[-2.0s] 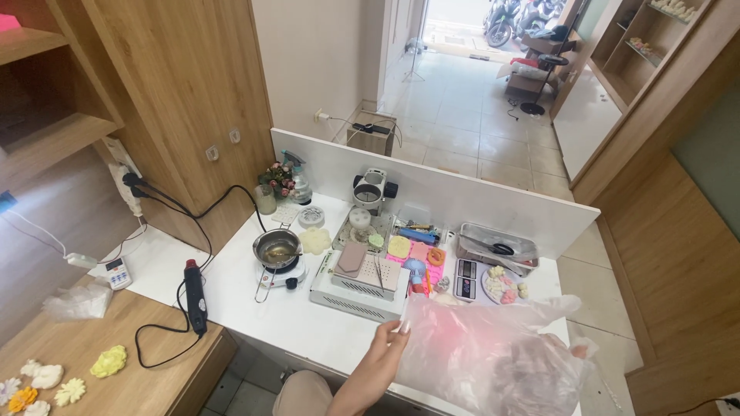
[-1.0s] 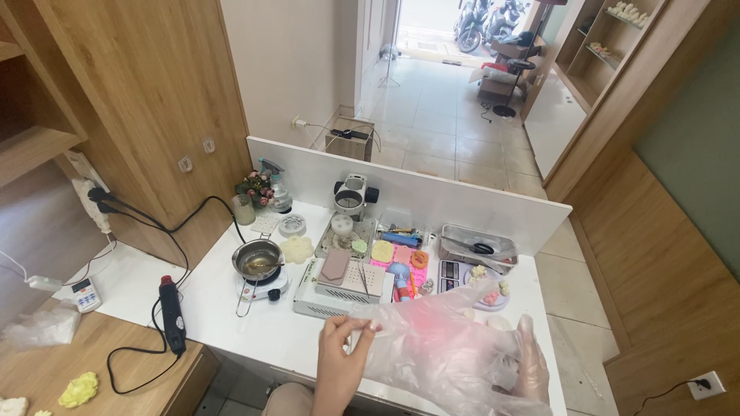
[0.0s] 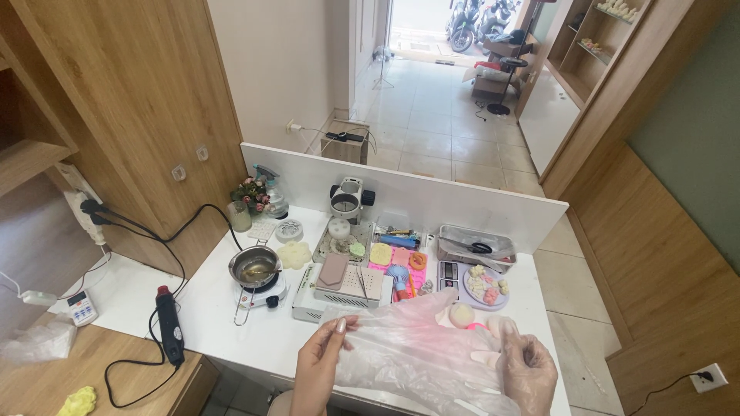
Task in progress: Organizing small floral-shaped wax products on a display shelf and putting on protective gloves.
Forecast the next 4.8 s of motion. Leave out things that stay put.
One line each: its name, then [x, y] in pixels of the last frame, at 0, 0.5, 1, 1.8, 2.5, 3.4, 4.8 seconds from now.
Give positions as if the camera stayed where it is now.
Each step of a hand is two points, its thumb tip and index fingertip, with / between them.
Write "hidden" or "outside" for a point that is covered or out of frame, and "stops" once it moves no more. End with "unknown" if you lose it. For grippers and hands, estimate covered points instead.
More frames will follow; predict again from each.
clear plastic glove: [416, 352] [416, 350] [409, 348] [348, 267] [326, 282] [363, 288] [376, 293]
left hand: [343, 326]/[356, 320] [343, 325]/[356, 322] [333, 323]/[347, 315] [298, 319]/[304, 287] [352, 314]/[329, 277] [400, 340]/[375, 299] [399, 351]/[391, 300]
right hand: [507, 330]/[505, 352] [517, 330]/[516, 356] [517, 327]/[515, 352] [508, 326]/[506, 347] [507, 330]/[505, 348] [404, 362]/[408, 343] [416, 349]/[420, 341]

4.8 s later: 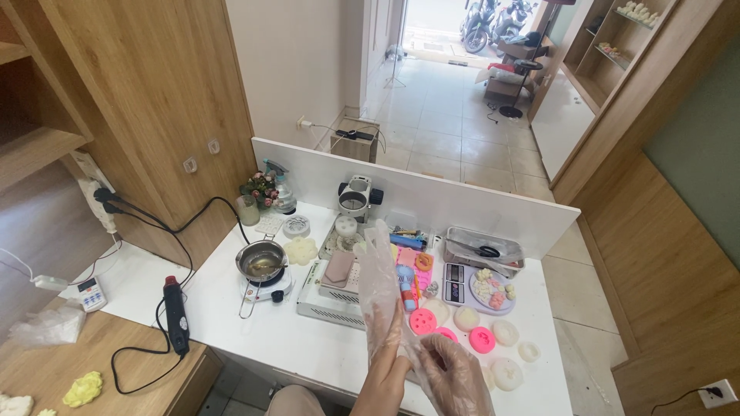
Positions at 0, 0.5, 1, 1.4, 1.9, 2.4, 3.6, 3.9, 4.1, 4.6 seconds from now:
clear plastic glove: [383, 295] [413, 319] [355, 340] [342, 350] [333, 365] [334, 352] [265, 366] [258, 374] [260, 373] [268, 365]
left hand: [405, 356]/[398, 303] [389, 335]/[393, 315] [318, 318]/[353, 289] [295, 325]/[336, 284] [281, 322]/[325, 279] [269, 303]/[341, 255] [152, 355]/[206, 269] [156, 375]/[203, 286] [153, 380]/[196, 295] [183, 363]/[220, 297]
right hand: [422, 354]/[426, 346] [393, 355]/[397, 361] outside outside outside outside [193, 345]/[247, 259] [161, 383]/[210, 285] [165, 377]/[210, 290] [481, 345]/[465, 361]

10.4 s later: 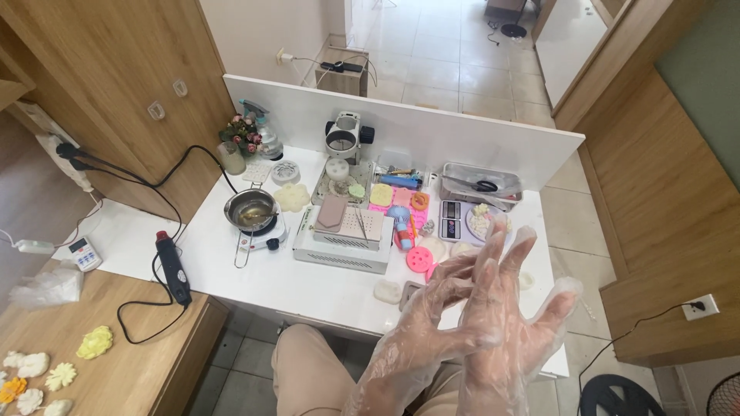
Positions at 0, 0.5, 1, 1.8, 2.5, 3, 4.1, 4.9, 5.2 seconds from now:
clear plastic glove: [410, 344] [412, 337] [403, 342] [431, 358] [433, 365] [419, 358] [408, 362] [172, 331] [106, 376]
left hand: [496, 344]/[491, 292] [481, 303]/[481, 277] [462, 294]/[463, 280] [508, 321]/[505, 295] [514, 323]/[484, 264] [421, 282]/[456, 249] [463, 314]/[492, 291] [195, 276]/[207, 268] [144, 273]/[158, 265]
right hand: [580, 292]/[529, 235] [592, 305]/[547, 241] [630, 343]/[574, 251] [629, 328]/[573, 251] [606, 311]/[556, 251] [605, 301]/[548, 225] [519, 320]/[532, 293] [231, 237]/[228, 243] [227, 240]/[232, 254]

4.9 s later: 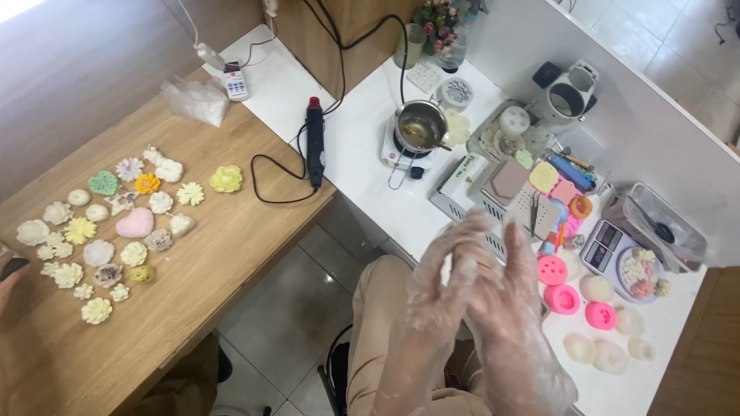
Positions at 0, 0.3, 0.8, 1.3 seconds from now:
clear plastic glove: [430, 312] [322, 299] [361, 279] [391, 272]
left hand: [479, 266]/[488, 257] [383, 208]/[389, 198] [382, 217]/[374, 216] [411, 224]/[403, 228]
right hand: [501, 219]/[476, 213] [430, 183]/[417, 194] [448, 150]/[465, 136] [469, 188]/[479, 163]

